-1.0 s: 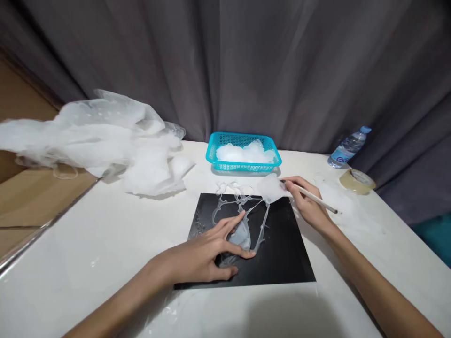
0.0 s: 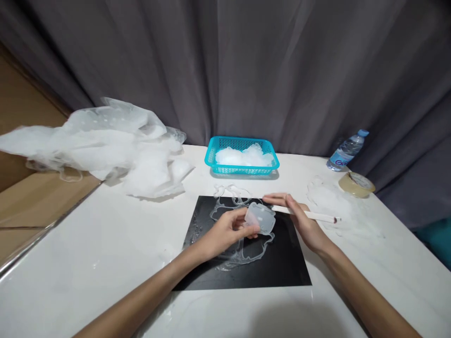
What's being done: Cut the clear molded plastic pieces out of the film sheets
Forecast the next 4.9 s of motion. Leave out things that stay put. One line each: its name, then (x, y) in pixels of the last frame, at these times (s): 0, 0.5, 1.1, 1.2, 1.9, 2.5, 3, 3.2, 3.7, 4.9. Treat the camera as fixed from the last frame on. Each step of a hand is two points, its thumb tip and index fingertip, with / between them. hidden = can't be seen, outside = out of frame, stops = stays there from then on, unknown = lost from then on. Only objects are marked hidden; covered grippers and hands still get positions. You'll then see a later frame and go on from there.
white craft knife: (304, 214) (269, 245) (269, 236) (267, 238) (273, 232) (276, 234) (273, 238) (273, 245) (264, 260) (272, 257)
clear molded plastic piece: (260, 218) (249, 209) (244, 209) (244, 210) (242, 212) (240, 213) (237, 230) (237, 232) (233, 225) (254, 229)
left hand: (264, 227)/(261, 225) (253, 216)/(253, 218) (251, 216)/(249, 216) (251, 218)/(249, 217) (249, 219)/(245, 218) (251, 227)/(243, 208) (251, 226)/(248, 225) (253, 226)/(248, 229) (246, 213)/(238, 219) (251, 227)/(248, 228)
right hand: (286, 195)/(269, 203) (252, 227)/(259, 238) (252, 222)/(254, 231) (251, 224)/(255, 232) (257, 222)/(259, 221) (257, 226)/(259, 234) (257, 229)/(252, 220) (257, 229)/(253, 226) (265, 235)/(265, 249) (259, 231)/(257, 223)

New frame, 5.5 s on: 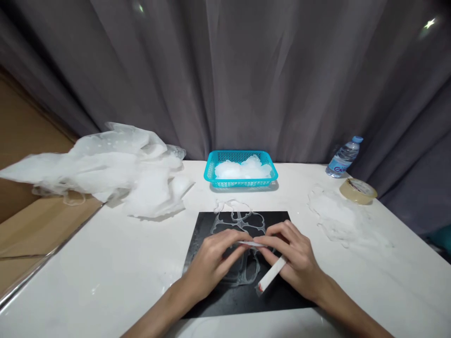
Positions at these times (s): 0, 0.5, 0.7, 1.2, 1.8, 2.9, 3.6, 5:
white craft knife: (275, 269) (271, 275) (274, 268) (274, 268) (275, 279) (272, 287) (273, 248) (314, 237)
clear molded plastic piece: (250, 244) (247, 245) (249, 240) (251, 243) (245, 246) (245, 247) (230, 191) hidden
clear molded plastic piece: (234, 269) (234, 269) (234, 269) (234, 269) (234, 269) (234, 269) (234, 269) (236, 254)
clear film sheet with cutouts: (240, 230) (240, 230) (240, 230) (240, 230) (240, 230) (240, 230) (240, 230) (255, 234)
left hand: (245, 246)/(253, 246) (242, 245)/(249, 247) (240, 244)/(247, 245) (236, 244)/(246, 244) (244, 248)/(252, 247) (242, 246)/(251, 248) (231, 191)/(232, 189) (237, 272)/(243, 260)
right hand: (264, 244)/(257, 239) (261, 245)/(252, 242) (262, 243)/(254, 238) (267, 242)/(256, 241) (262, 247)/(258, 243) (260, 255)/(254, 249) (268, 227)/(263, 226) (300, 220)/(273, 229)

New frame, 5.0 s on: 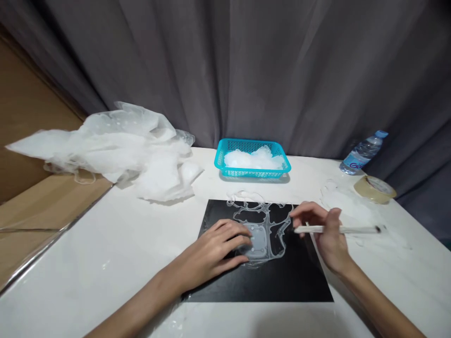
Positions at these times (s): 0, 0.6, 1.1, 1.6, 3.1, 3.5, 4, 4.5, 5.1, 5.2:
white craft knife: (335, 229) (289, 261) (293, 274) (290, 285) (309, 207) (301, 228) (322, 204) (329, 212) (322, 249) (288, 260)
clear molded plastic piece: (254, 240) (246, 240) (250, 240) (254, 237) (273, 205) (263, 224) (283, 203) (289, 207) (263, 218) (266, 216)
clear film sheet with cutouts: (266, 223) (266, 221) (266, 221) (266, 221) (265, 225) (257, 239) (260, 217) (255, 218) stops
left hand: (247, 260)/(253, 248) (250, 261)/(258, 253) (251, 260)/(258, 252) (253, 258)/(260, 244) (253, 255)/(255, 210) (247, 235)/(237, 209) (241, 220)/(236, 241) (249, 233)/(241, 213) (253, 220)/(255, 220) (252, 219)/(256, 218)
right hand: (320, 211)/(287, 219) (262, 263)/(263, 265) (268, 263)/(265, 272) (267, 262)/(263, 270) (285, 194)/(280, 198) (272, 220)/(267, 225) (297, 192)/(294, 197) (301, 201)/(291, 208) (294, 217)/(293, 233) (269, 232)/(277, 241)

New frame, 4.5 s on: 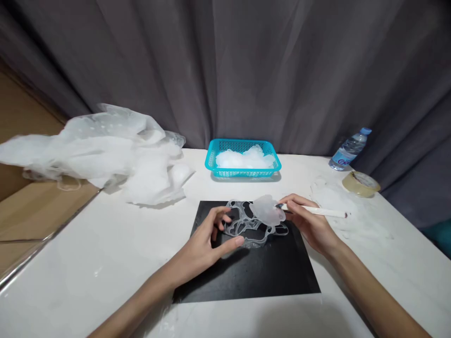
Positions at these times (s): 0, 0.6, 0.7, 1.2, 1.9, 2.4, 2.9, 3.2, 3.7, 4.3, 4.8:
white craft knife: (313, 210) (306, 247) (275, 259) (268, 271) (288, 257) (281, 264) (271, 278) (277, 272) (269, 280) (270, 285) (283, 274)
clear molded plastic piece: (267, 210) (240, 220) (241, 221) (236, 227) (231, 235) (232, 242) (233, 243) (235, 243) (237, 246) (227, 238) (234, 251)
left hand: (239, 234)/(232, 214) (241, 222)/(244, 221) (240, 222)/(245, 219) (246, 231)/(242, 228) (248, 240)/(244, 235) (251, 242)/(237, 248) (249, 238)/(236, 248) (249, 237)/(238, 251) (251, 243)/(238, 256) (241, 226)/(233, 238) (249, 247)/(244, 241)
right hand: (287, 201)/(279, 208) (280, 217)/(281, 232) (257, 233)/(265, 241) (258, 238)/(257, 250) (264, 233)/(255, 217) (256, 241)/(248, 237) (261, 241)/(257, 251) (259, 239)/(254, 242) (258, 244)/(257, 252) (262, 247)/(261, 259) (257, 249)/(252, 240)

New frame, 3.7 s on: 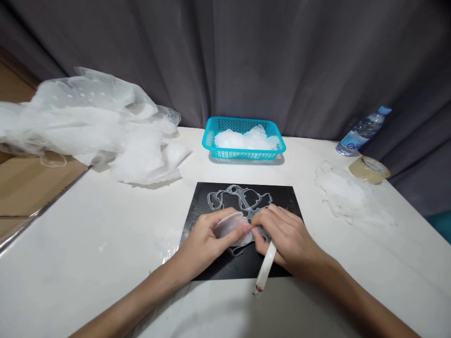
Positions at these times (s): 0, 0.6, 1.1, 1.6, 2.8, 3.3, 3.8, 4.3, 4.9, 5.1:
white craft knife: (267, 263) (269, 268) (284, 258) (278, 269) (288, 278) (276, 273) (262, 265) (278, 240) (286, 274) (290, 264)
clear molded plastic piece: (235, 228) (224, 220) (230, 233) (229, 235) (236, 255) (232, 249) (234, 242) (238, 240) (242, 247) (243, 248)
left hand: (250, 225)/(235, 238) (239, 208)/(230, 220) (247, 230)/(242, 223) (247, 231)/(241, 229) (246, 239)/(241, 238) (248, 234)/(248, 238) (240, 220)/(239, 229) (242, 221)/(242, 227) (241, 230)/(241, 221) (241, 232)/(237, 222)
right hand: (257, 226)/(255, 235) (261, 230)/(260, 242) (256, 231)/(251, 222) (256, 234)/(252, 237) (264, 233)/(261, 241) (256, 234)/(253, 237) (255, 232)/(259, 249) (272, 215)/(267, 213) (258, 233)/(255, 234) (258, 232)/(257, 234)

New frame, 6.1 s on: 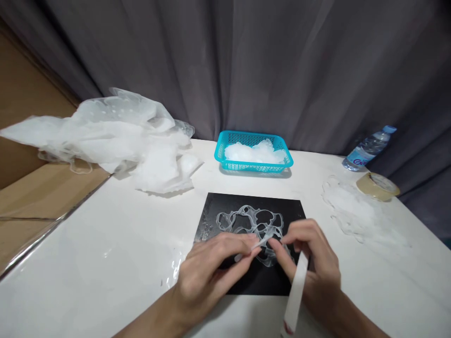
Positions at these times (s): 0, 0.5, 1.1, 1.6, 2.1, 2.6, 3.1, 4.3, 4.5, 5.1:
white craft knife: (297, 290) (303, 297) (312, 294) (312, 294) (309, 300) (308, 306) (308, 307) (302, 296) (302, 293) (301, 267)
clear molded plastic piece: (258, 245) (264, 240) (267, 239) (258, 261) (267, 258) (267, 261) (273, 265) (258, 244) (255, 244) (256, 248)
left hand: (250, 258)/(254, 257) (243, 267)/(264, 250) (245, 268)/(265, 250) (260, 256)/(270, 245) (257, 260)/(264, 261) (262, 267)/(268, 264) (265, 269)/(266, 275) (251, 246)/(253, 247) (251, 245)/(253, 242) (256, 239)/(252, 241)
right hand: (276, 243)/(279, 246) (269, 256)/(268, 257) (263, 256)/(269, 255) (270, 260)/(270, 255) (277, 256)/(273, 261) (280, 260)/(276, 261) (279, 263)/(275, 264) (275, 249)/(273, 249) (278, 245)/(274, 248) (268, 241)/(271, 245)

